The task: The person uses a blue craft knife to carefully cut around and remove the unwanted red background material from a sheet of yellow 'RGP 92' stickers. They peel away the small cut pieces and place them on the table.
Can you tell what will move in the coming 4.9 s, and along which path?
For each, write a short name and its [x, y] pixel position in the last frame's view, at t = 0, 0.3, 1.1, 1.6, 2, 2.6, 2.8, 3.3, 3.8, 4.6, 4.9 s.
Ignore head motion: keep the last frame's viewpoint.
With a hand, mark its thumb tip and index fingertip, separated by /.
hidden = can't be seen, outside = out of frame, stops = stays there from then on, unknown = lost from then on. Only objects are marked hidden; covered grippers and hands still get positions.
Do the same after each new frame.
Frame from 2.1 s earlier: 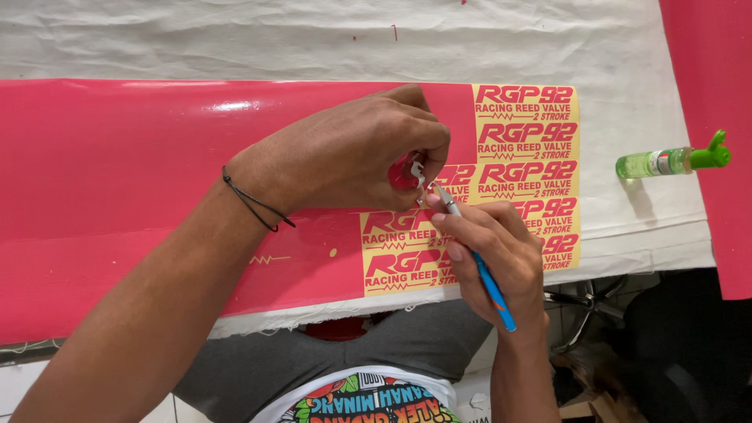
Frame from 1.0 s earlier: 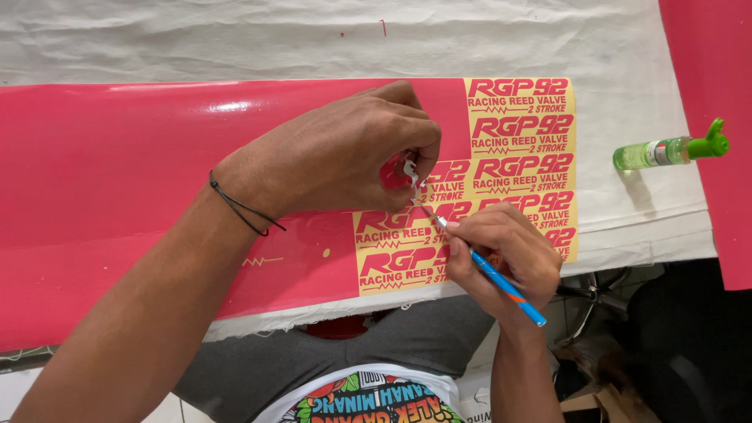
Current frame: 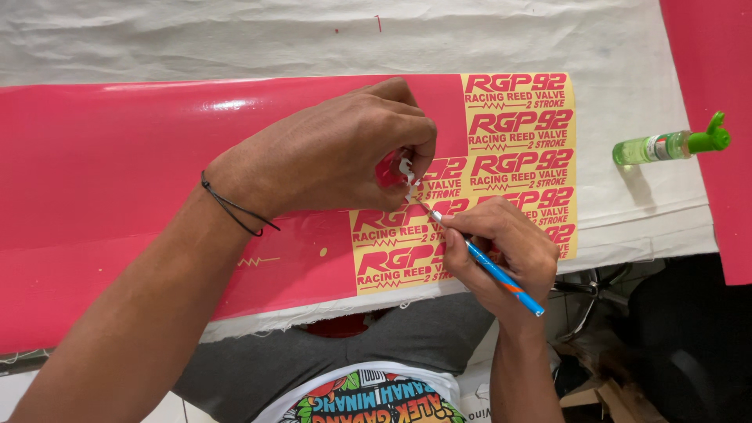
blue craft knife: [483, 261] [484, 255] [480, 254] [478, 252] [477, 250] [477, 250] [475, 248] [474, 246] [484, 252] [468, 256] [469, 257]
crumpled red vinyl scrap: [398, 169] [398, 167] [398, 169] [396, 171] [395, 169] [392, 170] [392, 169] [390, 169] [388, 176] stops
left hand: [401, 191]/[406, 182] [402, 193]/[405, 182] [401, 192]/[404, 181] [404, 196]/[404, 185] [402, 194]/[403, 181] [394, 195]/[398, 179] [396, 195]/[398, 179] [393, 194]/[399, 178] [388, 188]/[385, 185] [399, 195]/[382, 180] [394, 196]/[377, 184]
right hand: [444, 224]/[446, 223] [451, 225]/[453, 218] [447, 225]/[450, 217] [445, 222]/[444, 215] [443, 224]/[443, 217] [445, 223]/[447, 216] [444, 222]/[445, 215] [445, 220]/[445, 214] [457, 223]/[454, 216] [436, 239]/[422, 212] [442, 235]/[424, 211]

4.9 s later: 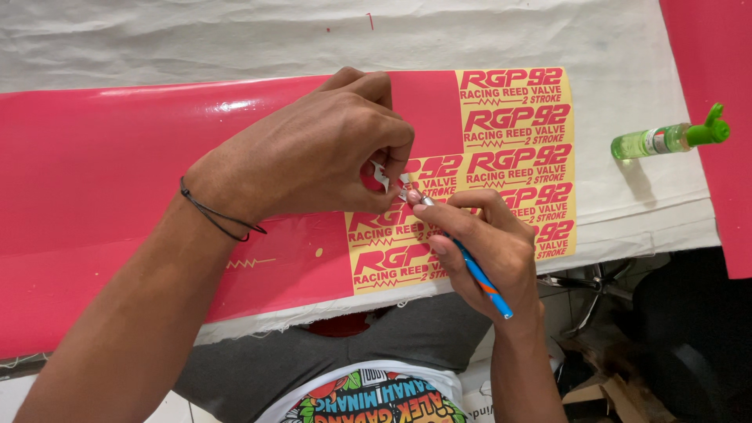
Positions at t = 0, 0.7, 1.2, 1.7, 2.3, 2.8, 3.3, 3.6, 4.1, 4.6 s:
left hand: [389, 195]/[371, 184] [381, 197]/[369, 183] [383, 206]/[369, 185] [378, 200]/[365, 186] [378, 181]/[355, 188] [377, 184]/[356, 188] [375, 191]/[356, 187] [370, 185]/[356, 188] [374, 188]/[356, 189] [389, 189]/[364, 186]
right hand: [436, 234]/[419, 210] [441, 221]/[443, 208] [438, 221]/[438, 213] [442, 219]/[442, 212] [443, 219]/[444, 212] [439, 227]/[442, 216] [436, 227]/[439, 216] [433, 224]/[436, 214] [448, 224]/[448, 214] [435, 234]/[422, 207]

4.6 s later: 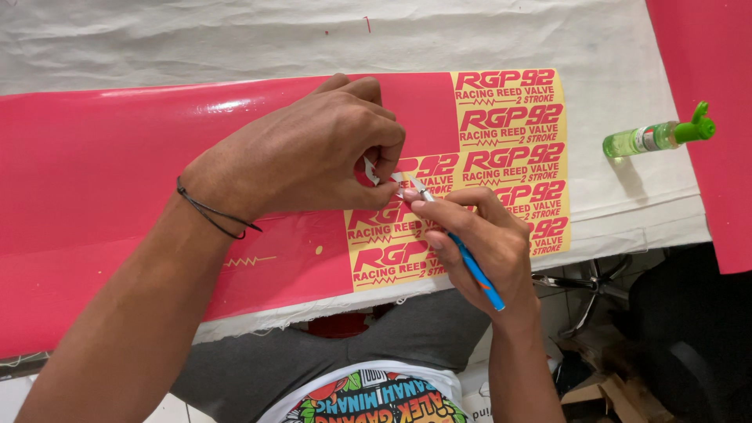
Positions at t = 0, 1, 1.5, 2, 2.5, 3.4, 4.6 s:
blue craft knife: [458, 244] [454, 238] [543, 231] [523, 213] [505, 208] [504, 220] [498, 223]
crumpled red vinyl scrap: [369, 173] [369, 170] [372, 167] [382, 169] [402, 167] [375, 188] [375, 191]
left hand: [387, 187]/[363, 184] [386, 199]/[371, 187] [384, 188]/[379, 188] [396, 187]/[389, 190] [399, 200]/[423, 172] [393, 186]/[389, 177] [382, 181]/[389, 177]
right hand: [433, 230]/[419, 205] [432, 219]/[419, 200] [519, 200]/[520, 173] [456, 186]/[451, 185] [454, 193]/[444, 190] [443, 192]/[441, 193] [438, 194]/[438, 194]

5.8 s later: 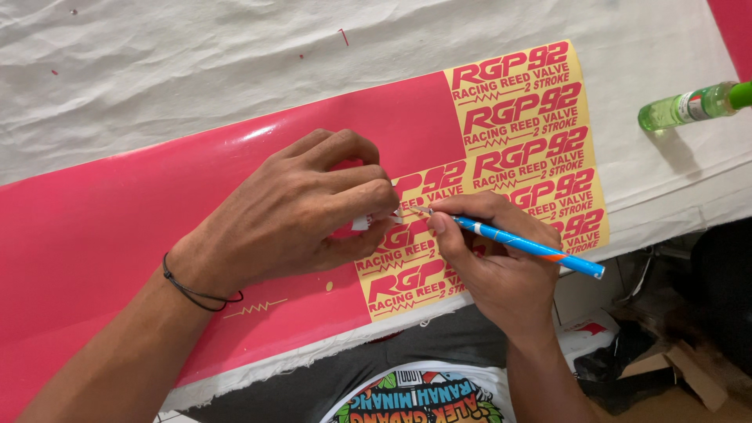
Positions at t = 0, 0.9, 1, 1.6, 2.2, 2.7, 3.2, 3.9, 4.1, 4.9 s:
blue craft knife: [510, 239] [498, 244] [500, 244] [480, 233] [487, 235] [483, 232] [481, 228] [481, 234] [481, 232] [495, 236]
left hand: [393, 210]/[374, 219] [389, 210]/[368, 220] [385, 210]/[368, 219] [380, 220]/[372, 218] [382, 225]/[373, 220] [381, 226]/[373, 222] [382, 226]/[373, 222] [392, 239]/[373, 226] [392, 243]/[375, 227] [380, 234]/[376, 226]
right hand: [439, 212]/[438, 208] [427, 218]/[427, 212] [429, 216]/[427, 213] [428, 214]/[429, 194] [435, 206]/[434, 197] [430, 208]/[431, 196] [428, 207]/[427, 195] [428, 210]/[429, 195] [426, 213]/[424, 197] [438, 216]/[439, 203]

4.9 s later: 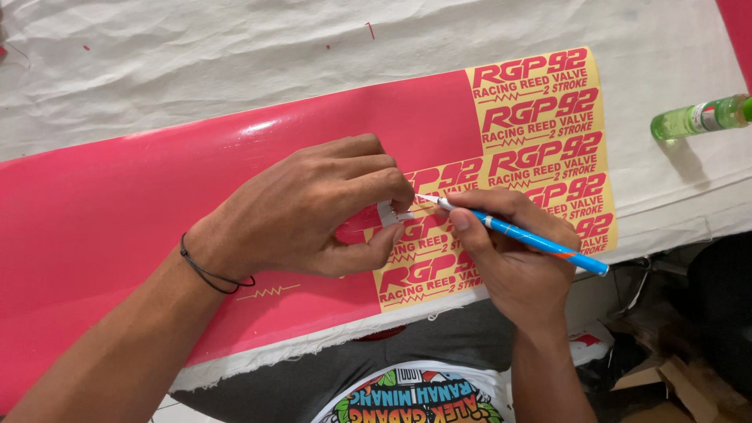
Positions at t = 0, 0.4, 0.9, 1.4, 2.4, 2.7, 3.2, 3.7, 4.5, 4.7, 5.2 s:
blue craft knife: [512, 231] [512, 235] [512, 240] [513, 247] [487, 263] [484, 254] [486, 252] stops
crumpled red vinyl scrap: [382, 215] [378, 216] [369, 214] [370, 212] [365, 211] [364, 212] [363, 213] [361, 215] stops
left hand: [402, 222]/[399, 214] [399, 221]/[393, 213] [404, 211]/[377, 218] [394, 204]/[379, 218] [388, 203]/[378, 212] [386, 201]/[376, 213] [384, 209]/[371, 216] [389, 216]/[368, 219] stops
right hand: [457, 210]/[458, 198] [455, 211]/[454, 202] [453, 213]/[453, 208] [454, 215]/[452, 216] [434, 230]/[432, 216] [430, 228]/[431, 219] [433, 223]/[430, 216] stops

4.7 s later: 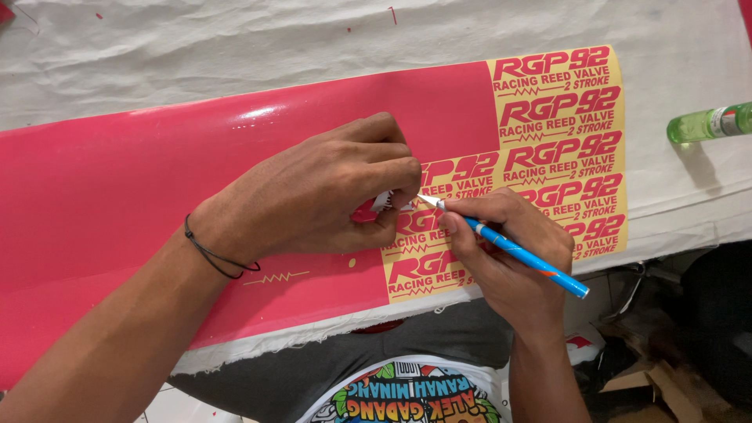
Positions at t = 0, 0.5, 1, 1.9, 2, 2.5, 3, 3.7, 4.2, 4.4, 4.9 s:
blue craft knife: [503, 242] [503, 243] [485, 254] [519, 229] [519, 228] [525, 230] [529, 231] [516, 218] [520, 233] [526, 234] [512, 233]
left hand: [403, 210]/[386, 208] [401, 210]/[384, 209] [396, 210]/[384, 210] [393, 207]/[378, 208] [393, 207]/[378, 208] [392, 207]/[378, 208] [391, 206]/[377, 210] [396, 206]/[380, 213] [393, 209]/[383, 213] [391, 212]/[380, 213] [386, 213]/[374, 214]
right hand: [449, 212]/[450, 206] [450, 213]/[452, 207] [443, 223]/[434, 200] [459, 201]/[449, 201] [460, 201]/[451, 201] [467, 203]/[456, 198] [466, 205]/[458, 202] [454, 193]/[450, 185] [459, 207]/[454, 201] [459, 209]/[460, 206] [448, 207]/[448, 198]

